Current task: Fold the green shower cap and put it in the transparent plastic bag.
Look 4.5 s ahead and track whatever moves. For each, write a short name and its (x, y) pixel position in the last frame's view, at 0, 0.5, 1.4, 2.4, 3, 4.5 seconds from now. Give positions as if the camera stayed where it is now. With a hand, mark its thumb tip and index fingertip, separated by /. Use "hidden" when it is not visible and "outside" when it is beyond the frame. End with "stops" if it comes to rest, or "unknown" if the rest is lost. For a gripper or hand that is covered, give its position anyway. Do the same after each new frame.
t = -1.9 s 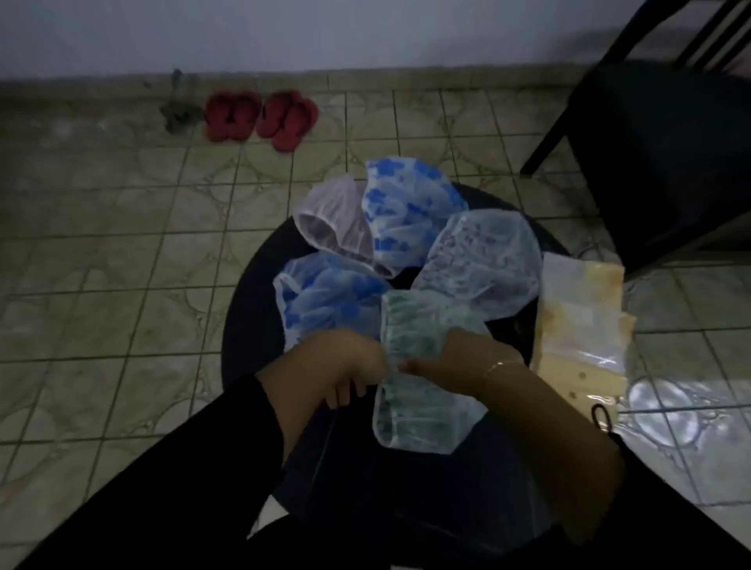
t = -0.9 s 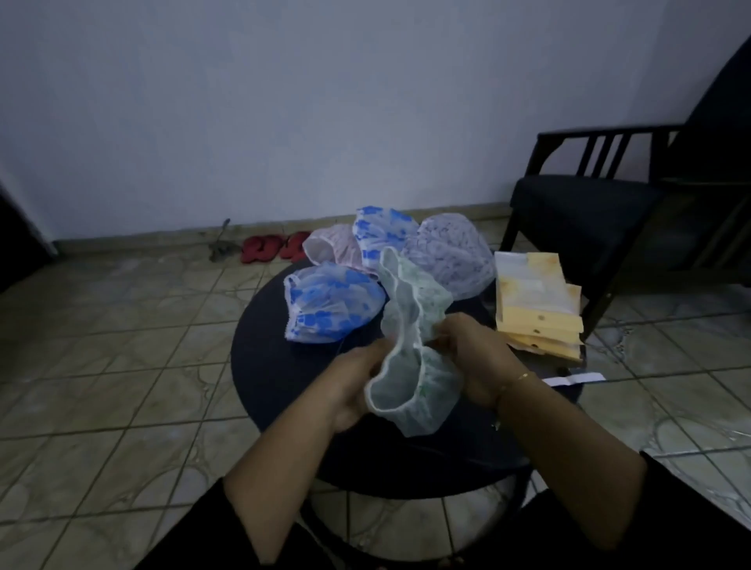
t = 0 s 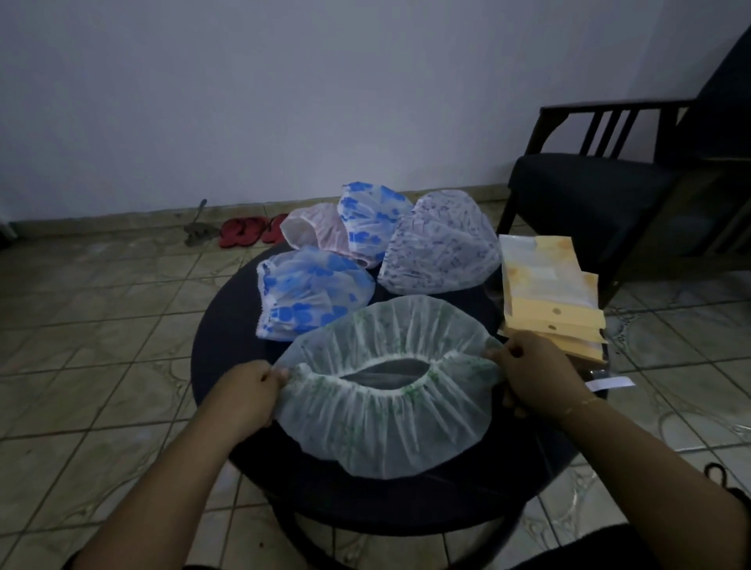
green shower cap: (387, 385) (405, 404) (408, 423) (402, 441) (404, 494) (397, 455)
left hand: (287, 364)/(278, 391) (329, 391)/(344, 377) (340, 311)/(326, 340) (328, 416)/(351, 386) (400, 348)/(386, 360) (383, 465)/(362, 374)
right hand: (486, 346)/(499, 364) (455, 366)/(448, 348) (487, 357)/(501, 385) (457, 395)/(488, 364) (450, 396)/(470, 323) (425, 415)/(443, 382)

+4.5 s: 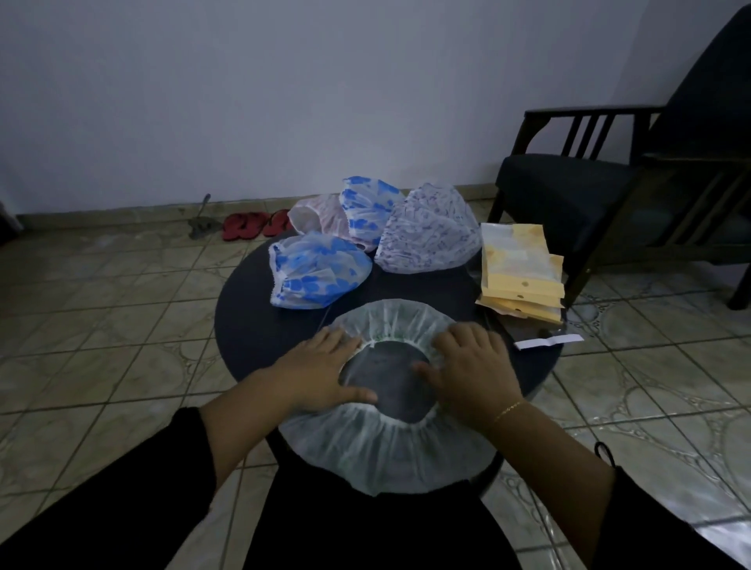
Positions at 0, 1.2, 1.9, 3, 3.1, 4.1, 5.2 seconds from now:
green shower cap: (390, 394) (386, 385) (396, 381) (395, 392) (395, 393) (392, 370) (391, 361)
left hand: (378, 397)/(361, 335) (319, 320)/(301, 312) (346, 347)/(361, 318) (360, 380)/(352, 338) (360, 380)/(352, 340) (299, 384)/(282, 400) (386, 360)/(391, 339)
right hand: (412, 360)/(428, 338) (409, 376)/(418, 341) (431, 352)/(438, 345) (421, 365)/(426, 330) (423, 365)/(426, 331) (481, 386)/(480, 385) (407, 344)/(403, 319)

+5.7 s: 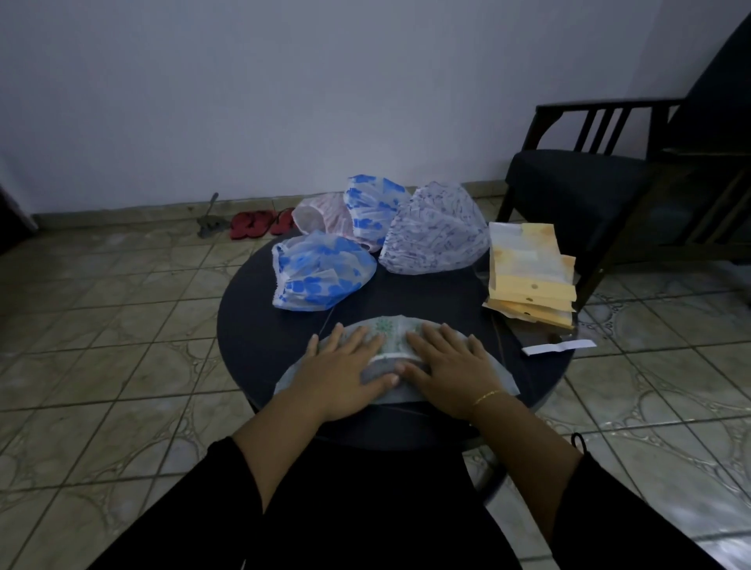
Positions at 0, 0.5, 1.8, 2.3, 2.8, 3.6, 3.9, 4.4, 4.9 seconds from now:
green shower cap: (394, 356) (385, 366) (403, 367) (402, 359) (402, 355) (401, 345) stops
left hand: (397, 376)/(382, 331) (326, 366)/(337, 344) (420, 452)/(408, 426) (410, 410)/(402, 392) (414, 410)/(416, 400) (399, 384)/(382, 391) (403, 371)/(377, 385) (389, 398)/(397, 377) (383, 374)/(377, 387)
right hand: (400, 361)/(405, 328) (415, 351)/(406, 327) (439, 435)/(439, 428) (434, 395)/(449, 389) (441, 408)/(446, 404) (434, 371)/(452, 396) (435, 369)/(455, 389) (442, 373)/(440, 364) (438, 373)/(446, 378)

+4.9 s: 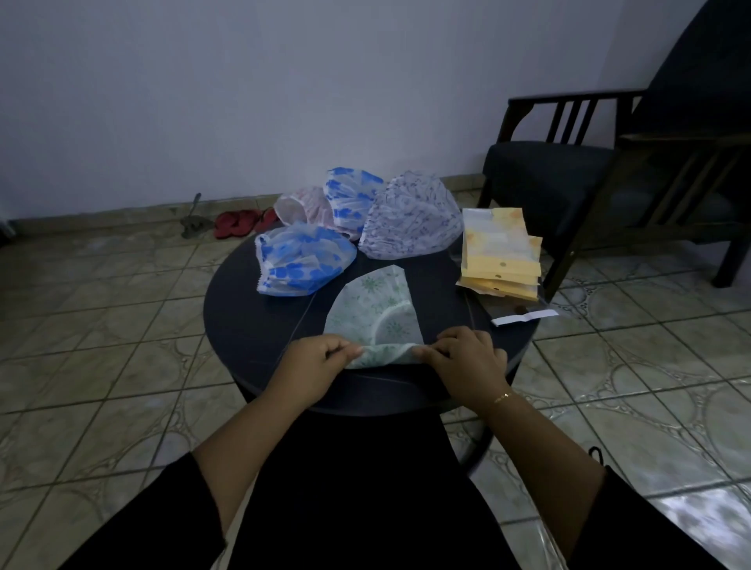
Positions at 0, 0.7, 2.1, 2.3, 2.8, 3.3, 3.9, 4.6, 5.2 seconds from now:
green shower cap: (375, 320) (379, 318) (383, 326) (385, 327) (387, 332) (386, 331) (387, 331) (391, 341) (385, 336)
left hand: (363, 347)/(358, 360) (361, 359)/(379, 350) (370, 343)/(371, 317) (367, 345)/(381, 325) (385, 364)/(374, 334) (368, 332)/(357, 340) (367, 331)/(377, 313) (377, 349)/(372, 346) (368, 316)/(359, 319)
right hand: (414, 343)/(422, 350) (405, 339)/(429, 335) (408, 336)/(426, 331) (411, 336)/(409, 331) (407, 357)/(410, 342) (403, 325)/(427, 347) (404, 331)/(402, 311) (403, 349)/(405, 343) (408, 312)/(417, 332)

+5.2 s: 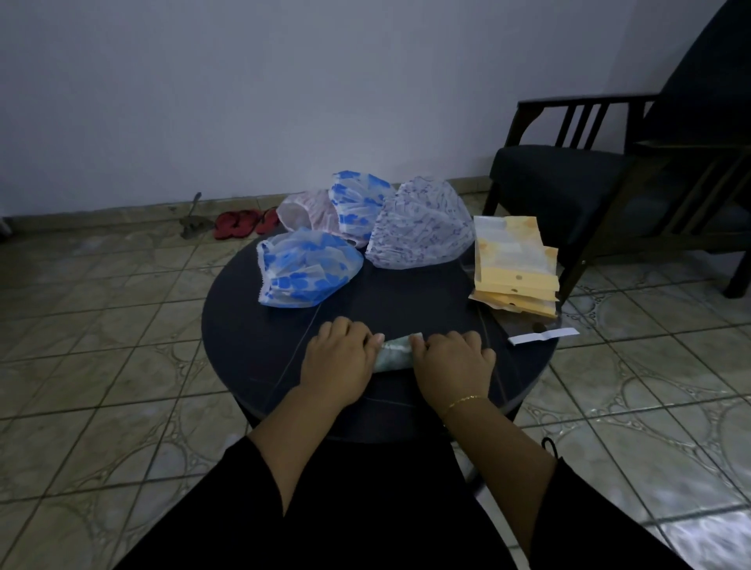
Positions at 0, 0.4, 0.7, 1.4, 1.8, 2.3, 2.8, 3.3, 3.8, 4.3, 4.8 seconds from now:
green shower cap: (394, 354) (381, 355) (376, 357) (365, 363) (369, 372) (407, 317) (533, 305) (516, 312) (480, 316) (478, 309) (457, 324)
transparent plastic bag: (530, 323) (530, 323) (530, 323) (530, 323) (530, 323) (530, 323) (530, 323) (479, 330) (426, 367) (363, 330) (381, 361)
left hand: (377, 332)/(367, 334) (375, 335)/(372, 312) (364, 330)/(359, 311) (325, 341)/(310, 320) (323, 332)/(307, 341) (422, 354)/(417, 347) (508, 348)/(497, 308) (489, 378)/(485, 350) (429, 430)/(422, 384) (307, 335)/(317, 340) (351, 349)/(341, 319)
right hand: (420, 329)/(428, 349) (383, 323)/(393, 299) (381, 328)/(393, 308) (387, 335)/(397, 313) (394, 358)/(386, 353) (431, 337)/(429, 329) (524, 342)/(538, 326) (519, 341)/(530, 323) (486, 343)/(493, 322) (487, 338)/(492, 316) (465, 345)/(468, 327)

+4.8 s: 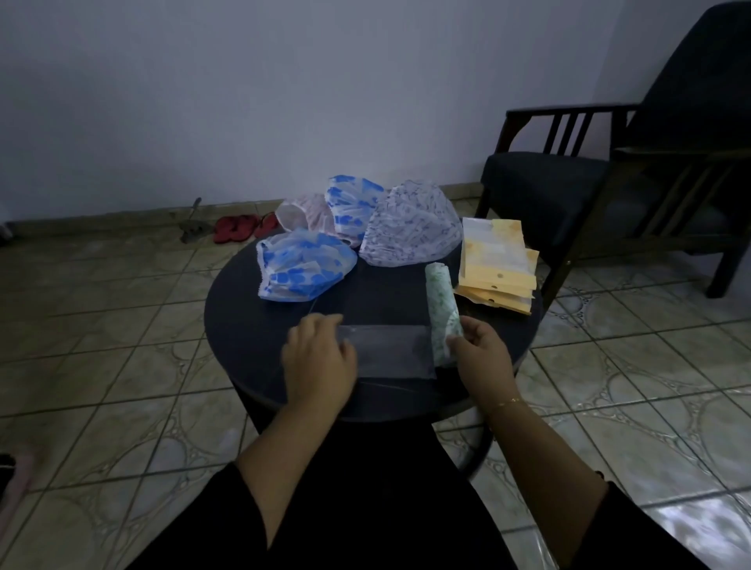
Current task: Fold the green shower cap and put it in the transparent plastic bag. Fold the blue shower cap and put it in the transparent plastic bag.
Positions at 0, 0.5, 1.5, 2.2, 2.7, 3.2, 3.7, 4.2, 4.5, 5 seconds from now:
green shower cap: (442, 314) (423, 320) (443, 355) (359, 340) (315, 341) (221, 319) (233, 270) (241, 262) (249, 271) (249, 271)
transparent plastic bag: (373, 351) (347, 344) (344, 342) (341, 339) (318, 344) (228, 324) (231, 275) (237, 266) (243, 271) (243, 271)
blue flowered shower cap: (305, 266) (305, 266) (305, 266) (305, 266) (305, 266) (305, 266) (304, 262) (322, 266) (348, 291) (382, 305)
left hand: (344, 336)/(336, 309) (412, 355)/(377, 333) (397, 366)/(382, 347) (404, 377)/(388, 335) (397, 365)/(384, 340) (296, 348)/(290, 316) (235, 317)/(261, 294) (282, 300)/(288, 298) (328, 284)/(352, 295) (370, 297)/(387, 309)
right hand: (449, 333)/(453, 317) (447, 335)/(438, 317) (475, 334)/(459, 341) (398, 333)/(409, 331) (379, 330)/(382, 310) (315, 294)/(308, 260) (311, 283)/(313, 265) (348, 284)/(350, 272) (387, 320)/(386, 304) (382, 293)/(382, 315)

